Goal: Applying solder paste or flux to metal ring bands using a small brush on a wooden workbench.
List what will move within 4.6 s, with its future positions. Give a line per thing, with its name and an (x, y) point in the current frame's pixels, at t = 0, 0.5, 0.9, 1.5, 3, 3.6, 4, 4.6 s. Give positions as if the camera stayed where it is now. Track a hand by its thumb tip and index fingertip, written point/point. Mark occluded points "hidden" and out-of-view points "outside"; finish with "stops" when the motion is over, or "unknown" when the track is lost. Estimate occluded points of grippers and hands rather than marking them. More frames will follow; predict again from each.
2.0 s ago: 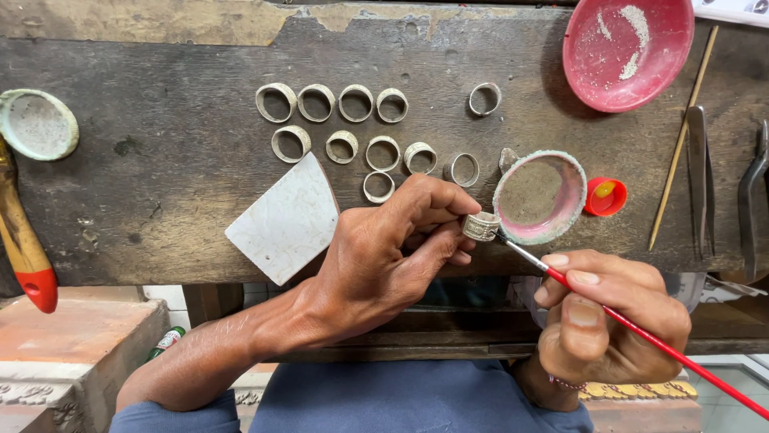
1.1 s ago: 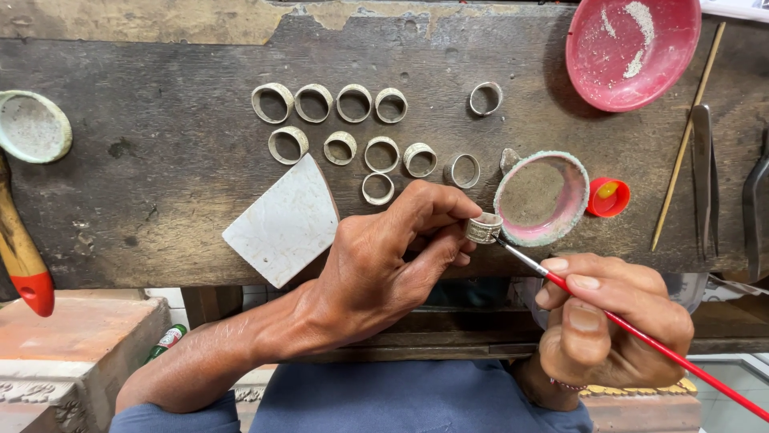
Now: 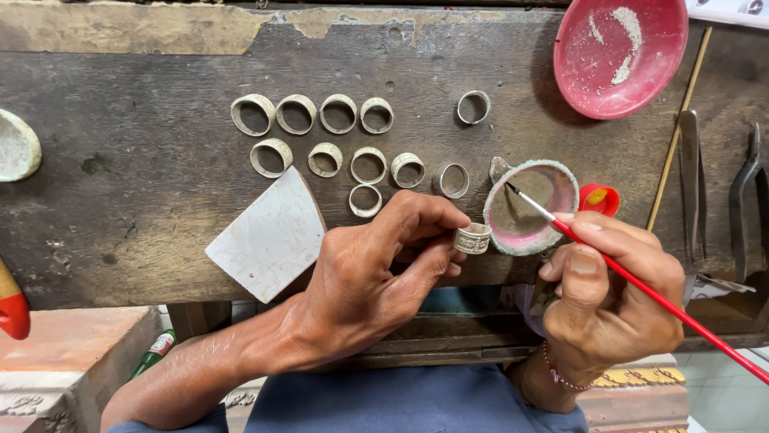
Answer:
wide patterned silver ring: (472, 239) (471, 239) (469, 237) (470, 237) (470, 240) (471, 241) (472, 243) (484, 268)
thin red-handled paintbrush: (639, 285) (633, 282) (637, 298) (630, 344) (629, 344) (628, 350) (627, 347) (564, 306)
left hand: (451, 244)/(460, 225) (452, 243)/(461, 224) (450, 244)/(455, 225) (448, 247)/(454, 230) (452, 248)/(458, 232) (455, 250)/(458, 234) (451, 255)/(460, 236) (473, 279)/(479, 259)
right hand: (587, 245)/(589, 230) (581, 246)/(585, 232) (602, 278)/(604, 262) (577, 309)/(585, 292) (576, 306)/(579, 294) (577, 312)/(582, 301) (600, 317)/(611, 296) (509, 288)/(550, 264)

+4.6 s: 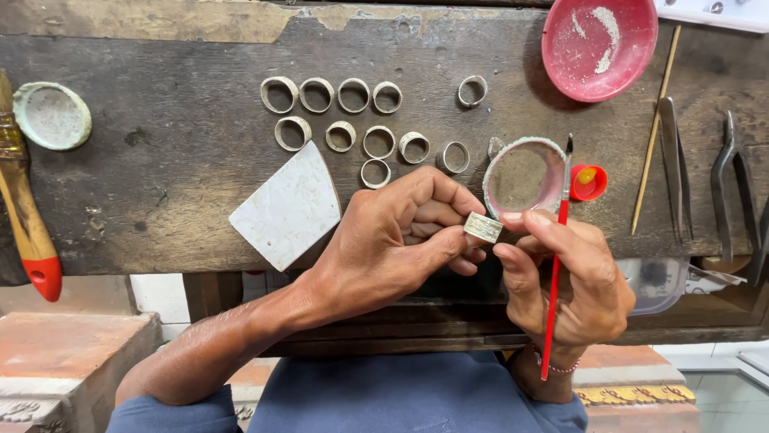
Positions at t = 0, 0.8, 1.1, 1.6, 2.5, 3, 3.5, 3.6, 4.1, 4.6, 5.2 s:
wide patterned silver ring: (483, 227) (480, 227) (490, 225) (492, 225) (479, 215) (475, 209) (476, 210) (475, 209) (477, 209) (477, 205) (476, 203)
thin red-handled paintbrush: (556, 259) (547, 257) (554, 258) (558, 256) (581, 273) (626, 311) (621, 312) (620, 312) (619, 310) (639, 276) (622, 272)
left hand: (474, 236)/(479, 219) (469, 232)/(477, 215) (479, 233)/(484, 211) (479, 234)/(486, 214) (470, 218)/(476, 208) (461, 212)/(467, 202) (460, 211)/(466, 201) (460, 213)/(466, 200) (463, 212)/(466, 202) (459, 210)/(464, 199) (469, 210)/(466, 200)
right hand: (507, 246)/(543, 221) (494, 247)/(528, 223) (505, 244)/(542, 223) (507, 245)/(542, 223) (563, 274)/(543, 215) (585, 282)/(585, 266) (568, 276)/(569, 265) (564, 277)/(566, 262) (570, 278)/(569, 263) (580, 224)/(589, 214) (559, 223)/(565, 213)

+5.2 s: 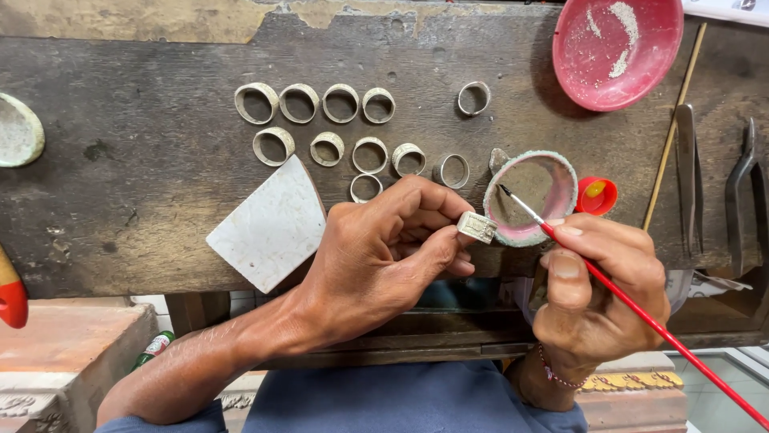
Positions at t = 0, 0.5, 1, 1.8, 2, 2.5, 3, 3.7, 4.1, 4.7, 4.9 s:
thin red-handled paintbrush: (633, 306) (629, 301) (641, 319) (628, 345) (627, 345) (627, 342) (623, 344) (610, 345) (608, 344) stops
right hand: (566, 248)/(572, 236) (565, 244)/(568, 235) (588, 278)/(597, 268) (569, 296)/(583, 291) (571, 298)/(582, 293) (572, 297)/(583, 292) (572, 300)/(579, 295) (567, 300)/(572, 305) (565, 302)/(568, 304) (564, 307)/(561, 308) (563, 309)/(564, 310)

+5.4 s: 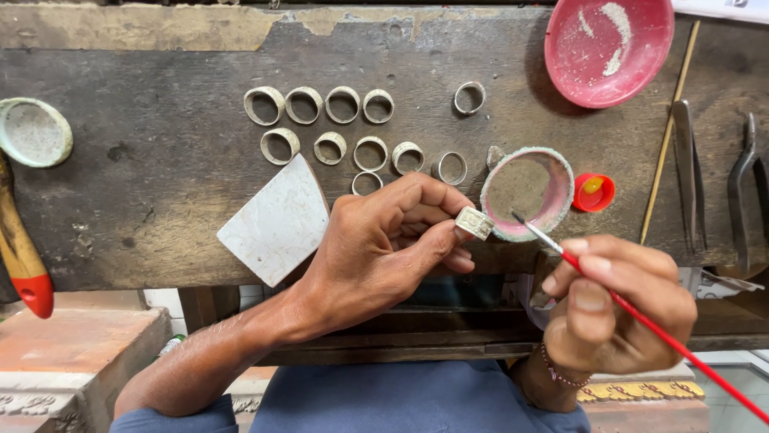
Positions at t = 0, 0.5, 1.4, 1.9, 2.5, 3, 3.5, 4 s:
thin red-handled paintbrush: (642, 318) (631, 286) (625, 283) (632, 327) (628, 334) stops
right hand: (591, 278)/(600, 271) (567, 232)/(571, 223) (571, 240)/(578, 233) (589, 291)/(597, 284) (574, 292)/(577, 284) stops

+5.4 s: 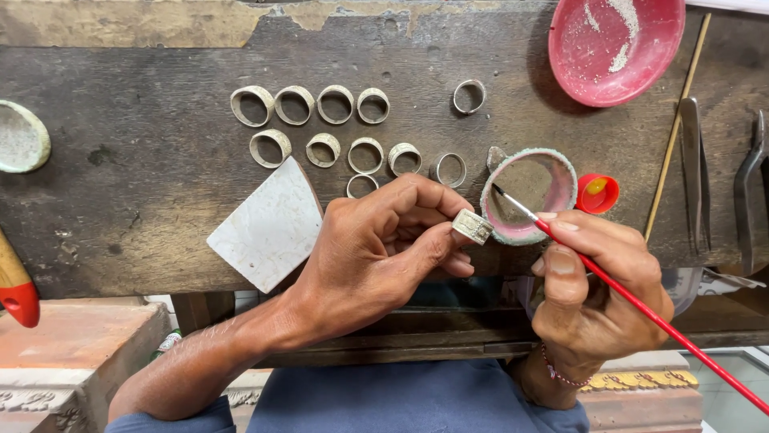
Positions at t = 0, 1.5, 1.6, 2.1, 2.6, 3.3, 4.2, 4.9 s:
thin red-handled paintbrush: (632, 297) (624, 351) (624, 352) (621, 349) (618, 345) (619, 348) (613, 351) (609, 352)
right hand: (565, 243)/(567, 232) (570, 309)/(577, 299) (570, 309)/(576, 298) (564, 305)/(568, 296) (564, 304)/(568, 294) (567, 309)/(575, 300) (577, 322)/(587, 315) (567, 317)/(572, 309)

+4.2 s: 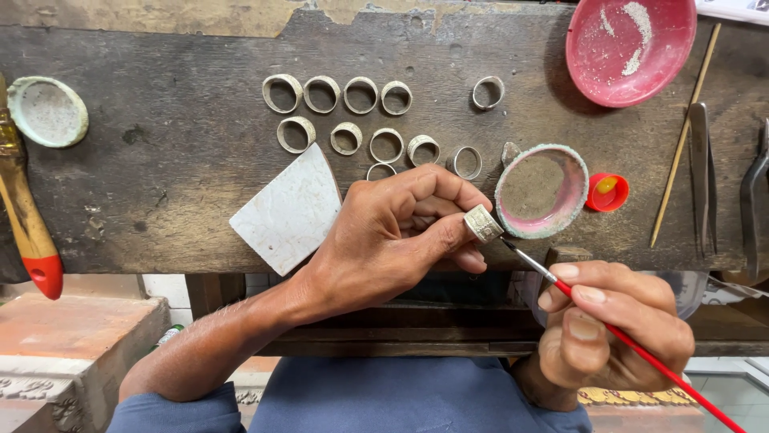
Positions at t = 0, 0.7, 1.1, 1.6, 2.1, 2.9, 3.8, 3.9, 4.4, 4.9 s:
thin red-handled paintbrush: (622, 337) (618, 338) (621, 340) (628, 342) (654, 275) (644, 267) (648, 322) stops
right hand: (588, 308)/(598, 304) (578, 303)/(582, 297) (583, 306)/(590, 302) (584, 307)/(593, 302) (600, 234)/(596, 223) (587, 225)/(585, 216) (612, 296)/(610, 280) (609, 297)/(608, 278) (602, 293)/(602, 275) (597, 291)/(600, 274)

